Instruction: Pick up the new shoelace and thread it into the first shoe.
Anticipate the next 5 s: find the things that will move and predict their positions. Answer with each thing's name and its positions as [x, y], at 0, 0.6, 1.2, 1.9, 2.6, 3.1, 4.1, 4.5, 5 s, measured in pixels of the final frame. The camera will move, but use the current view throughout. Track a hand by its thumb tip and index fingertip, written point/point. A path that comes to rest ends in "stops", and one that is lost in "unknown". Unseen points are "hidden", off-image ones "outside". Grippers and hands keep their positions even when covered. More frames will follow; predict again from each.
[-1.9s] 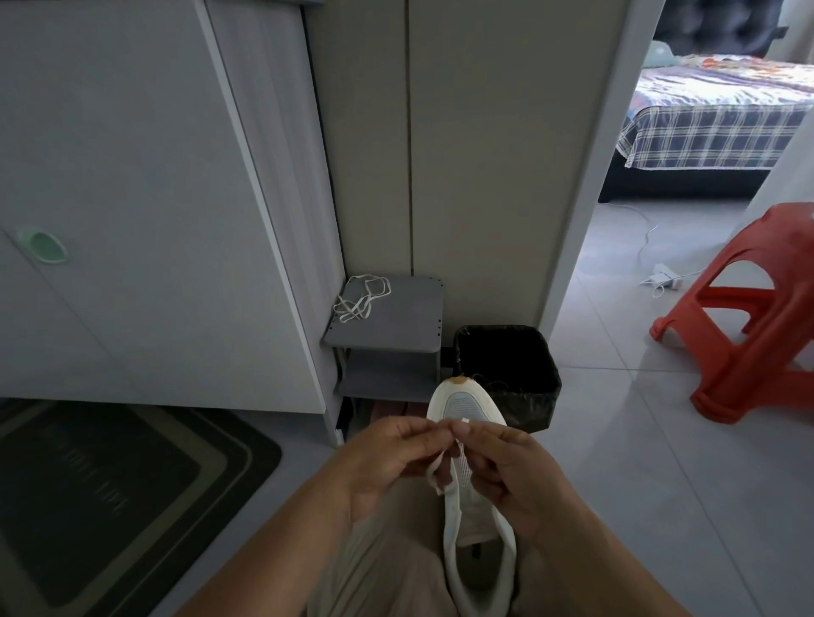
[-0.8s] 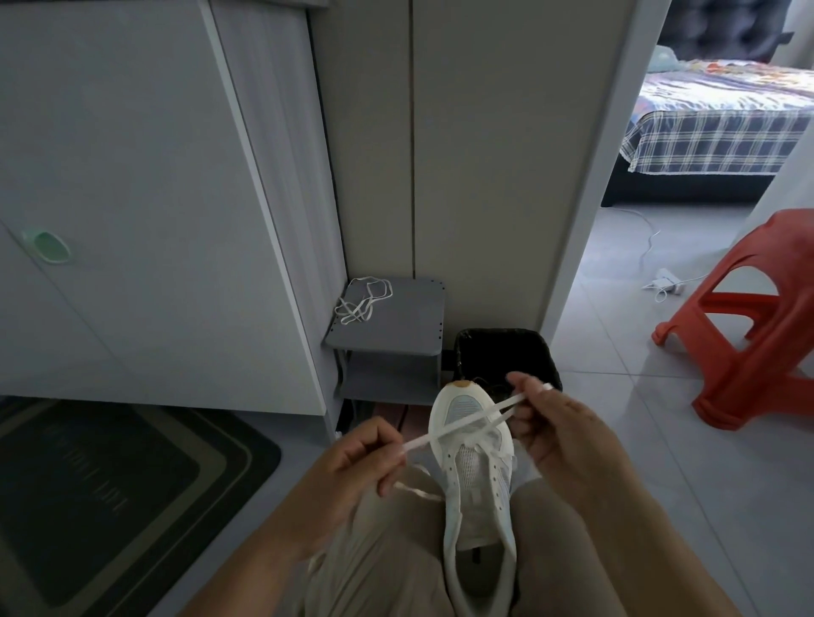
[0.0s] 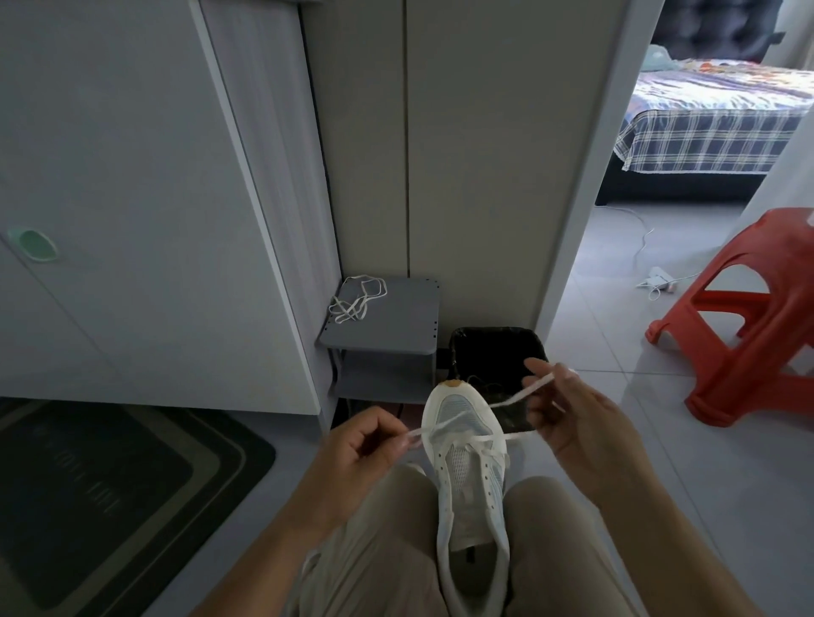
white sneaker: [468, 496] [468, 496] [468, 496] [471, 504] [449, 502] [454, 501] stops
white shoelace: [473, 412] [453, 435] [453, 457] [478, 441] [466, 448] [466, 447] [460, 446] [461, 444] [417, 463]
left hand: [409, 434]/[411, 443] [421, 463]/[424, 446] [414, 471]/[415, 464] [469, 460]/[446, 439] [433, 469]/[434, 452] [436, 464]/[431, 444] [424, 454]/[429, 458] [411, 459]/[416, 462] [218, 522]/[220, 530]
right hand: [552, 367]/[520, 368] [484, 412]/[466, 412] [451, 469]/[441, 496] [464, 447]/[470, 454] [444, 457]/[452, 472] [445, 461]/[457, 479] [439, 462]/[437, 464] [444, 455]/[448, 461] [470, 429]/[462, 435]

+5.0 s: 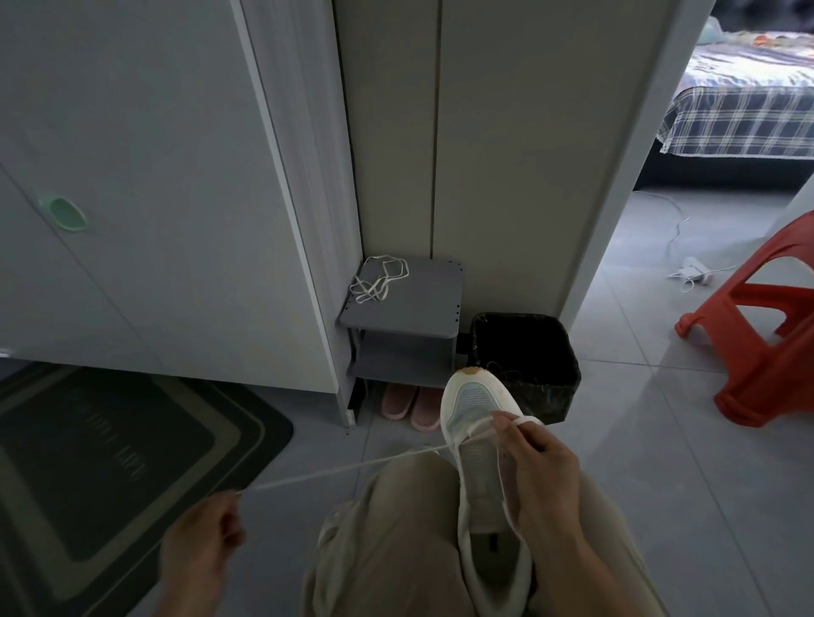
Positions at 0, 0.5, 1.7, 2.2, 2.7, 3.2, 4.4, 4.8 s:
white shoelace: [439, 448] [488, 404] [484, 428] [488, 423] [487, 440] [465, 440] [478, 436] [477, 434]
left hand: [239, 494]/[241, 501] [469, 446]/[473, 417] [452, 452]/[456, 462] [503, 442]/[495, 427] [480, 441]/[483, 450] [451, 429]/[457, 450] [457, 446]/[460, 416] [440, 448]/[441, 456]
right hand: [495, 417]/[486, 423] [501, 411]/[493, 424] [479, 428]/[485, 430] [488, 424]/[488, 424] [479, 449]/[465, 430] [466, 431]/[467, 439] [496, 437]/[501, 432] [501, 447]/[509, 447]

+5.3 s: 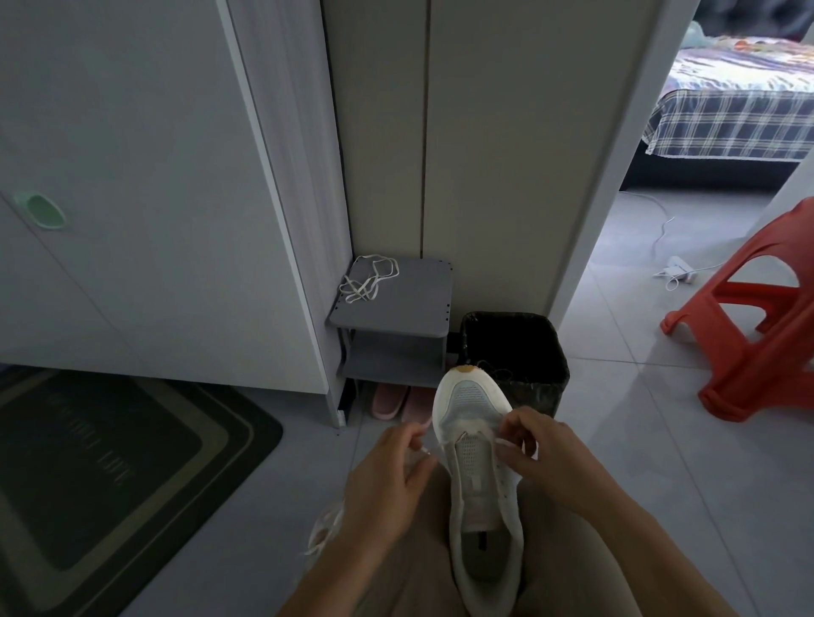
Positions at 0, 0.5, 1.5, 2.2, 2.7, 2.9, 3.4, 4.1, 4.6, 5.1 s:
white sneaker: [478, 489] [478, 489] [478, 489] [499, 491] [509, 495] stops
white shoelace: [469, 431] [479, 434] [488, 434] [487, 431] [484, 433] [483, 436] [543, 440] [511, 395] [535, 418] [492, 468]
left hand: [435, 449]/[431, 425] [448, 436]/[452, 444] [465, 439]/[460, 436] [492, 430]/[471, 413] [469, 436]/[454, 433] [431, 443]/[435, 441] [562, 478]/[555, 457] [519, 360]/[530, 368] [478, 468]/[489, 477] [490, 478]/[488, 473]
right hand: [491, 442]/[497, 438] [508, 434]/[510, 442] [520, 435]/[517, 447] [501, 452]/[506, 443] [511, 434]/[514, 446] [531, 438]/[543, 451] [538, 415]/[518, 414] [478, 464]/[498, 485] [626, 333]/[594, 348] [479, 480]/[488, 499]

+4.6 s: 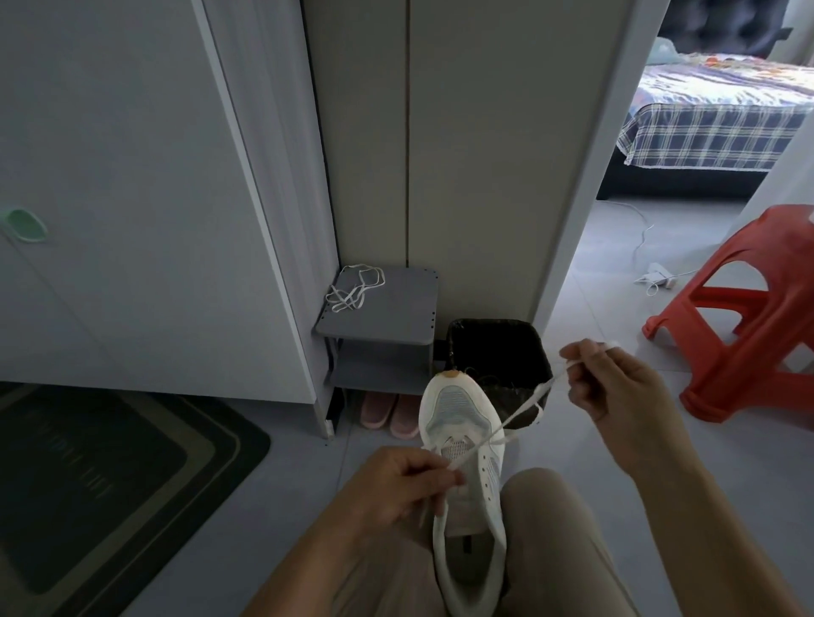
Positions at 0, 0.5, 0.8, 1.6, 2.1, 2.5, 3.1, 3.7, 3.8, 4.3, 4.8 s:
white sneaker: [467, 492] [467, 492] [467, 492] [449, 491] [451, 494] [451, 494] [459, 491] stops
white shoelace: [509, 420] [470, 470] [468, 460] [463, 444] [460, 445] [454, 444] [428, 452] [471, 444] [471, 442] [460, 449] [483, 448]
left hand: [456, 470]/[467, 479] [468, 480]/[467, 476] [464, 467]/[451, 456] [423, 472]/[434, 449] [423, 472]/[437, 453] [429, 471]/[440, 455] [319, 467]/[332, 466] [428, 459]/[432, 445] [433, 450]/[441, 450] [371, 491]/[375, 497] [424, 455]/[428, 462]
right hand: [590, 336]/[562, 351] [458, 482]/[466, 501] [463, 464]/[470, 482] [444, 462]/[451, 470] [441, 467]/[447, 472] [437, 472]/[441, 472] [485, 436]/[478, 422] [497, 446]/[494, 433] [505, 443]/[503, 437] [535, 428]/[514, 428] [536, 413]/[525, 435]

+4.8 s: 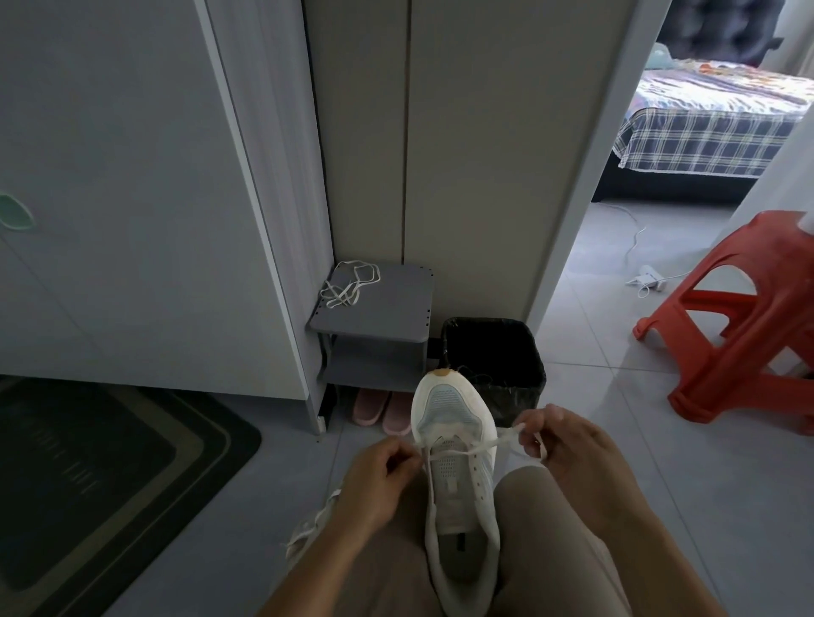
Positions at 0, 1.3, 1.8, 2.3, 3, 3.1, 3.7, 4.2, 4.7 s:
white sneaker: [455, 490] [455, 490] [457, 490] [457, 495] [456, 507] [456, 505] [460, 491] stops
white shoelace: [481, 447] [440, 453] [451, 446] [430, 450] [432, 454] [434, 452] [450, 445] [429, 452] [451, 391]
left hand: [421, 453]/[424, 459] [385, 463]/[387, 472] [426, 453]/[425, 431] [420, 458]/[423, 446] [429, 452]/[429, 465] [429, 455]/[421, 467] [434, 455]/[432, 457] [447, 396]/[459, 400] [391, 418]/[396, 419]
right hand: [535, 411]/[523, 434] [467, 450]/[460, 440] [477, 449]/[475, 443] [440, 478]/[438, 462] [435, 440]/[431, 438] [440, 439]/[434, 426] [461, 462]/[484, 458] [475, 423]/[468, 435] [525, 357]/[514, 366]

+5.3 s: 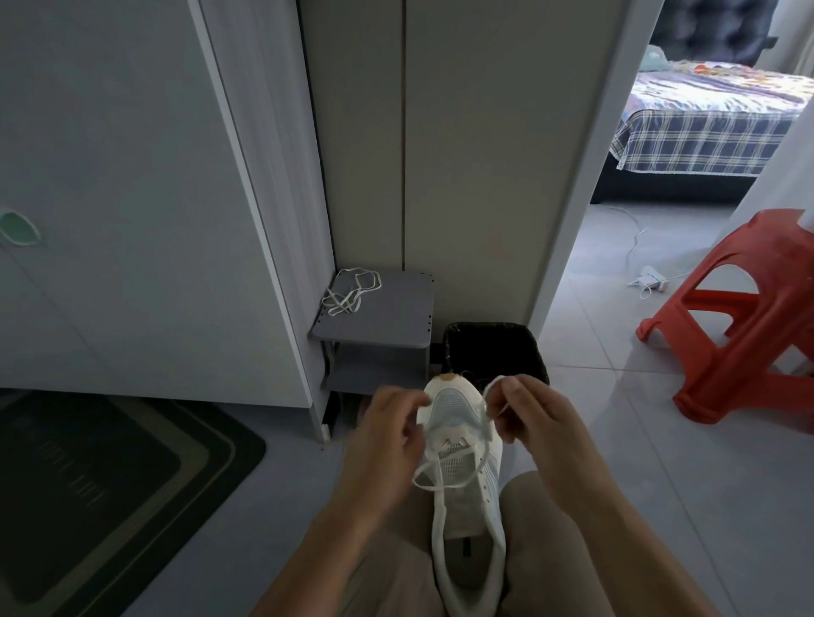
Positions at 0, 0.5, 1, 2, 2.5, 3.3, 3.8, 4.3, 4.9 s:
white shoelace: [473, 464] [452, 463] [424, 464] [450, 448] [375, 493] [390, 469] [389, 476] [480, 460] [455, 451]
left hand: [423, 420]/[434, 395] [470, 403]/[474, 360] [422, 376]/[421, 364] [461, 431]/[466, 428] [470, 461]/[472, 468] [483, 454]/[485, 454] [483, 468]/[480, 457] [391, 451]/[405, 439] [390, 420]/[401, 408]
right hand: [506, 382]/[485, 407] [470, 365]/[449, 379] [425, 418]/[428, 411] [460, 412]/[466, 444] [478, 460]/[481, 461] [484, 466]/[480, 459] [506, 452]/[502, 461] [699, 501]/[705, 530] [569, 467]/[576, 472]

